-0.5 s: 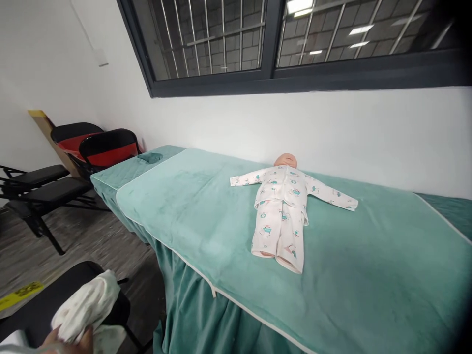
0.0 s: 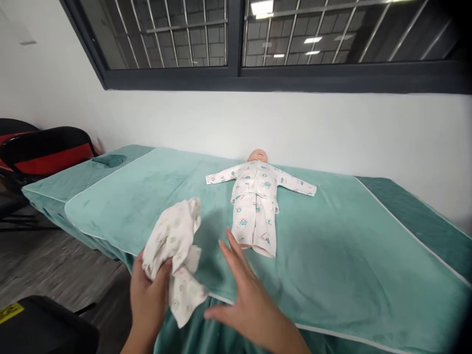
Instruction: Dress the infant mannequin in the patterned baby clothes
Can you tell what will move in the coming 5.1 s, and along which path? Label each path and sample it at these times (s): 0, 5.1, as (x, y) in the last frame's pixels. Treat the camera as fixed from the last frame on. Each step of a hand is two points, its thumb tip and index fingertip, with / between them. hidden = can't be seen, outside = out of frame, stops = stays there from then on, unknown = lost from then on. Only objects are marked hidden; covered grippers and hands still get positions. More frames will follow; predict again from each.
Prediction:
bundle of white patterned baby clothes: (174, 254) (321, 214)
left hand: (168, 260)/(154, 247) (237, 203)/(242, 193)
right hand: (211, 327)/(222, 246) (289, 179)/(290, 180)

